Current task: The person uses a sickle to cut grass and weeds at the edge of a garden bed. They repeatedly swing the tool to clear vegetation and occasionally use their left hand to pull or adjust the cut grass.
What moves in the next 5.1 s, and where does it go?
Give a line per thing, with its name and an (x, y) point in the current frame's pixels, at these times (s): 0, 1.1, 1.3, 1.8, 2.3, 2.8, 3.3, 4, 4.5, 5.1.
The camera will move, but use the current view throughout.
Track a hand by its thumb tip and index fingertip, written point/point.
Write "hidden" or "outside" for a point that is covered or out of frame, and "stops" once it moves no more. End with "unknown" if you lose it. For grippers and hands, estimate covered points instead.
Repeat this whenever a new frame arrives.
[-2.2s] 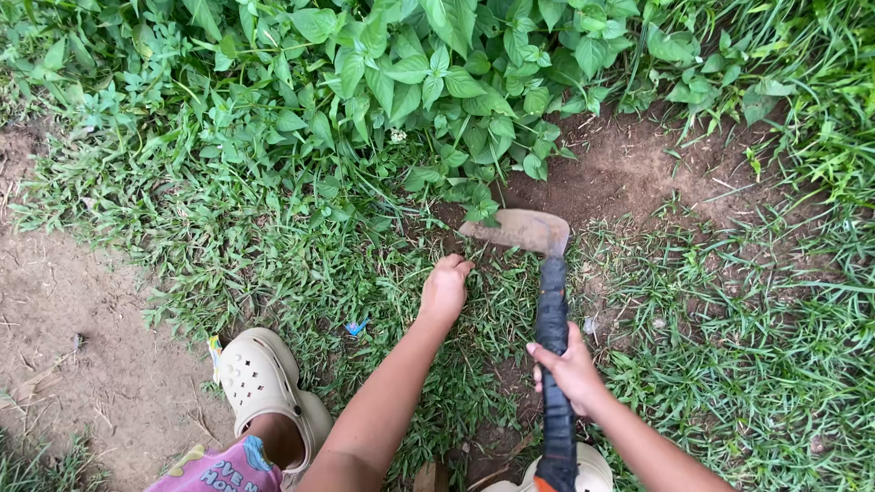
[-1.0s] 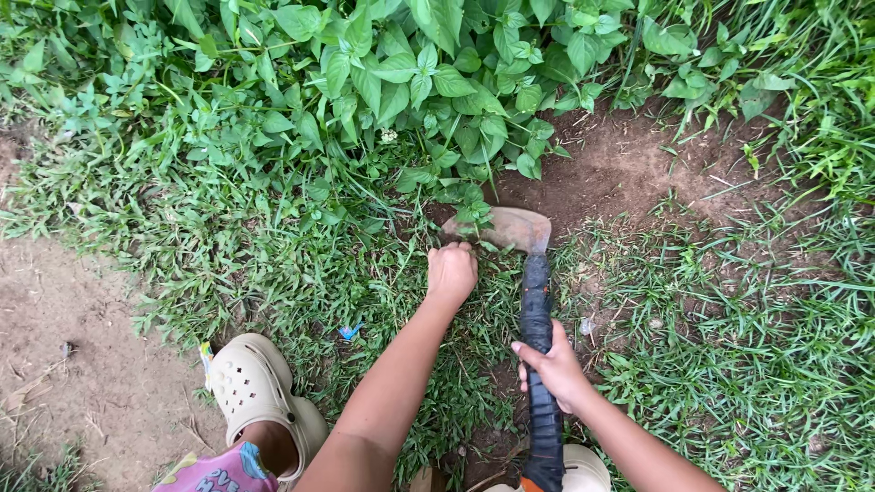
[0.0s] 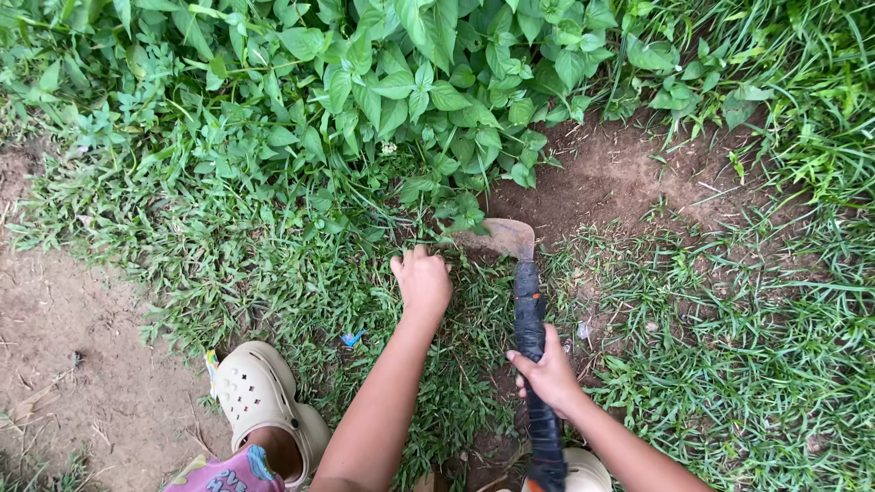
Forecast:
sickle with black taped handle: (529, 312) (580, 320) (574, 326) (613, 330) (588, 333) (643, 330) (643, 311) (589, 342) (675, 321) (639, 325)
left hand: (448, 270)/(437, 267) (538, 260)/(541, 249) (540, 259)/(543, 250) (537, 261)/(540, 253) (530, 257)/(534, 253) (573, 261)/(560, 255) (585, 239)/(580, 235) (567, 277)/(561, 272) (624, 236)/(601, 221) (607, 232)/(598, 226)
right hand: (507, 356)/(526, 331) (543, 343)/(559, 340) (534, 350)/(553, 347) (576, 347)/(594, 347) (548, 353)/(569, 353) (605, 347)/(625, 344) (601, 320)/(622, 322) (554, 368)/(574, 354) (628, 330)/(651, 333) (593, 339)/(613, 337)

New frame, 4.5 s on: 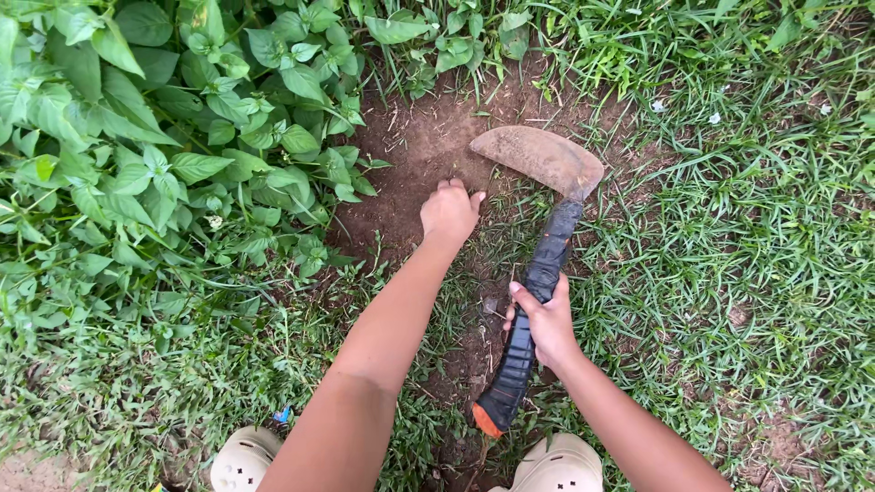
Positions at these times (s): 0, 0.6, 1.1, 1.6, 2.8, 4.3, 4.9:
sickle with black taped handle: (548, 257) (524, 276) (582, 256) (549, 249) (592, 254) (570, 268) (595, 240)
left hand: (479, 197)/(455, 193) (465, 200)/(456, 198) (503, 167)/(476, 167) (486, 168)/(482, 164) (509, 167)/(507, 161) (484, 182)/(482, 180) (492, 153)/(489, 149)
right hand: (513, 288)/(537, 278) (490, 312)/(510, 297) (542, 284)/(568, 277) (513, 284)/(539, 267) (550, 279)/(578, 271) (534, 300)/(560, 284) (550, 267)/(579, 257)

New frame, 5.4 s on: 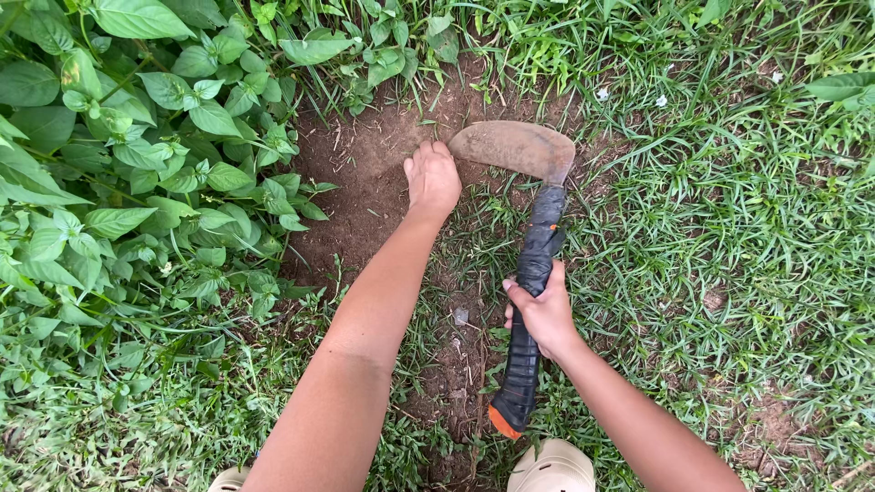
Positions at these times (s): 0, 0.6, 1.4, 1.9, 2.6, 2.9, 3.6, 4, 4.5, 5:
sickle with black taped handle: (540, 243) (560, 236) (516, 299) (511, 306) (636, 286) (638, 247) (619, 235) (601, 254) (646, 223) (621, 233)
left hand: (443, 167)/(438, 149) (427, 166)/(424, 161) (428, 226)/(423, 193) (431, 266)/(422, 207) (471, 276)/(470, 212) (497, 252)/(489, 206) (525, 151)/(527, 146) (522, 153)/(522, 148) (518, 149)/(525, 139) (510, 159)/(518, 150)
right hand: (506, 285)/(531, 265) (522, 272)/(548, 258) (485, 339)/(507, 323) (476, 343)/(499, 327) (587, 330)/(621, 306) (598, 286)/(626, 264) (579, 267)/(604, 255) (568, 289)/(589, 271) (600, 254)/(626, 244) (582, 269)/(611, 250)

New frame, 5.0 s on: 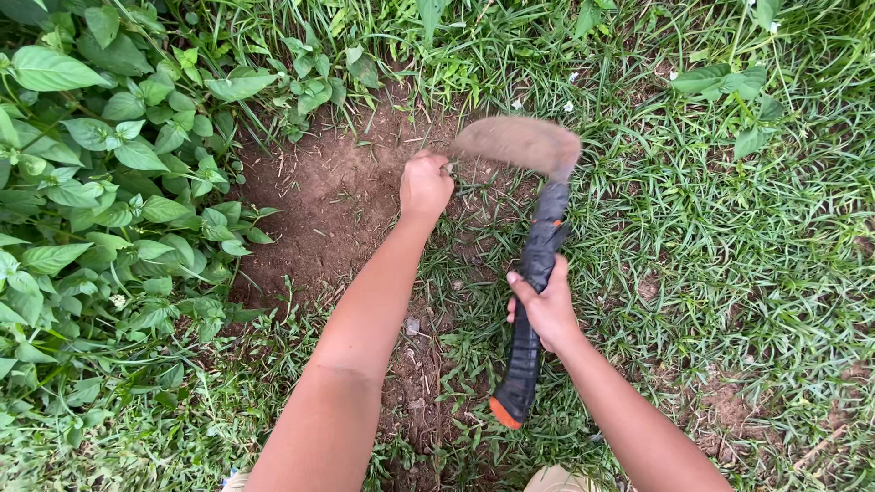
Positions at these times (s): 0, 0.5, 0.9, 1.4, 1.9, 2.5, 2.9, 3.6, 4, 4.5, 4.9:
sickle with black taped handle: (543, 239) (555, 237) (542, 244) (535, 258) (535, 262) (553, 256) (546, 256) (534, 267) (527, 277) (539, 266) (535, 270)
left hand: (439, 175)/(447, 166) (467, 164)/(442, 157) (445, 159)/(439, 155) (441, 168)/(429, 161) (440, 187)/(442, 177) (446, 192)/(443, 186) (452, 190)/(441, 190) (443, 195)/(436, 193) (420, 198)/(416, 190) (446, 185)/(444, 178) (444, 195)/(444, 185)
right hand: (510, 277)/(537, 256) (521, 267)/(543, 255) (510, 277)/(533, 260) (507, 291)/(527, 274) (506, 297)/(527, 280) (517, 287)/(540, 274) (513, 290)/(536, 275) (503, 301)/(525, 285) (500, 314)/(518, 295) (505, 300)/(529, 284) (504, 304)/(526, 287)

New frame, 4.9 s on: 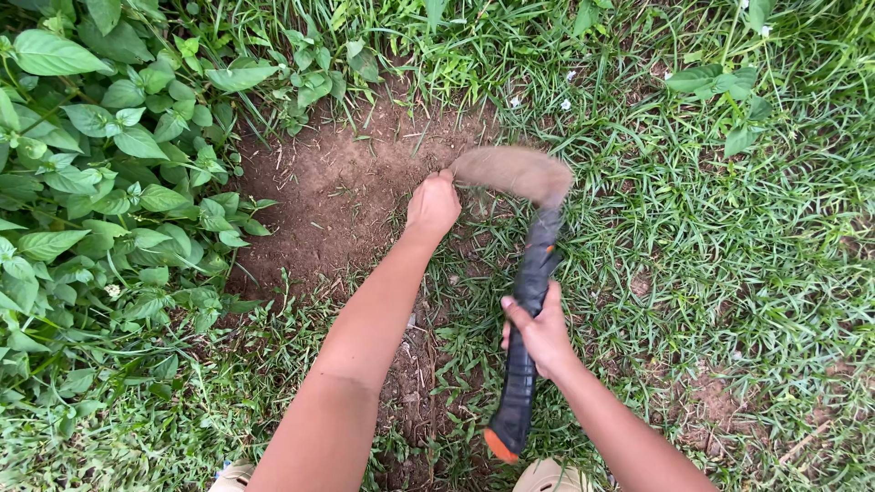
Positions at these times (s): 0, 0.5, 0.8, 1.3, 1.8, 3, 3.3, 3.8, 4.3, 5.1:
sickle with black taped handle: (537, 267) (528, 278) (551, 258) (539, 276) (533, 258) (510, 273) (510, 291) (551, 274) (539, 283) (550, 283)
left hand: (448, 190)/(448, 179) (439, 193)/(434, 187) (409, 205)/(409, 189) (443, 223)/(436, 221) (426, 190)/(400, 192) (415, 211)/(415, 208) (414, 232)/(414, 223) (461, 218)/(432, 216) (444, 214)/(440, 215) (444, 219)/(439, 222)
right hand: (505, 300)/(528, 283) (497, 315)/(518, 297) (517, 291)/(541, 279) (506, 311)/(531, 291) (499, 294)/(522, 278) (486, 313)/(506, 290) (486, 330)/(508, 307) (518, 304)/(541, 295) (506, 320)/(530, 303) (510, 314)/(532, 305)

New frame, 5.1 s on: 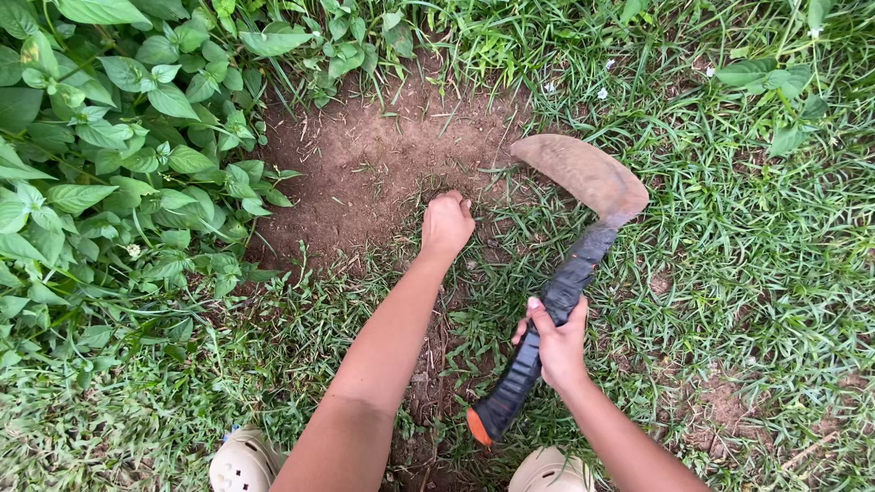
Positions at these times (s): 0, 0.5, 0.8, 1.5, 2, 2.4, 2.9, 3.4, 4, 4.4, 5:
sickle with black taped handle: (571, 276) (550, 286) (559, 281) (533, 271) (538, 274) (545, 243) (520, 258) (537, 252) (503, 278) (536, 254) (519, 265)
left hand: (464, 205)/(460, 207) (455, 214)/(449, 215) (422, 256)/(416, 251) (444, 193)/(443, 191) (437, 208)/(428, 206) (435, 176)/(427, 175) (422, 185)/(417, 186) (428, 205)/(415, 206) (414, 222)/(408, 223) (424, 200)/(409, 199) (416, 217)/(411, 215)
right hand: (529, 304)/(551, 297) (516, 320)/(539, 302) (524, 312)/(547, 300) (505, 310)/(527, 290) (509, 309)/(528, 294) (508, 275)/(534, 260) (493, 294)/(517, 271) (506, 289)/(529, 270) (482, 316)/(501, 293) (508, 289)/(531, 269) (493, 306)/(514, 280)

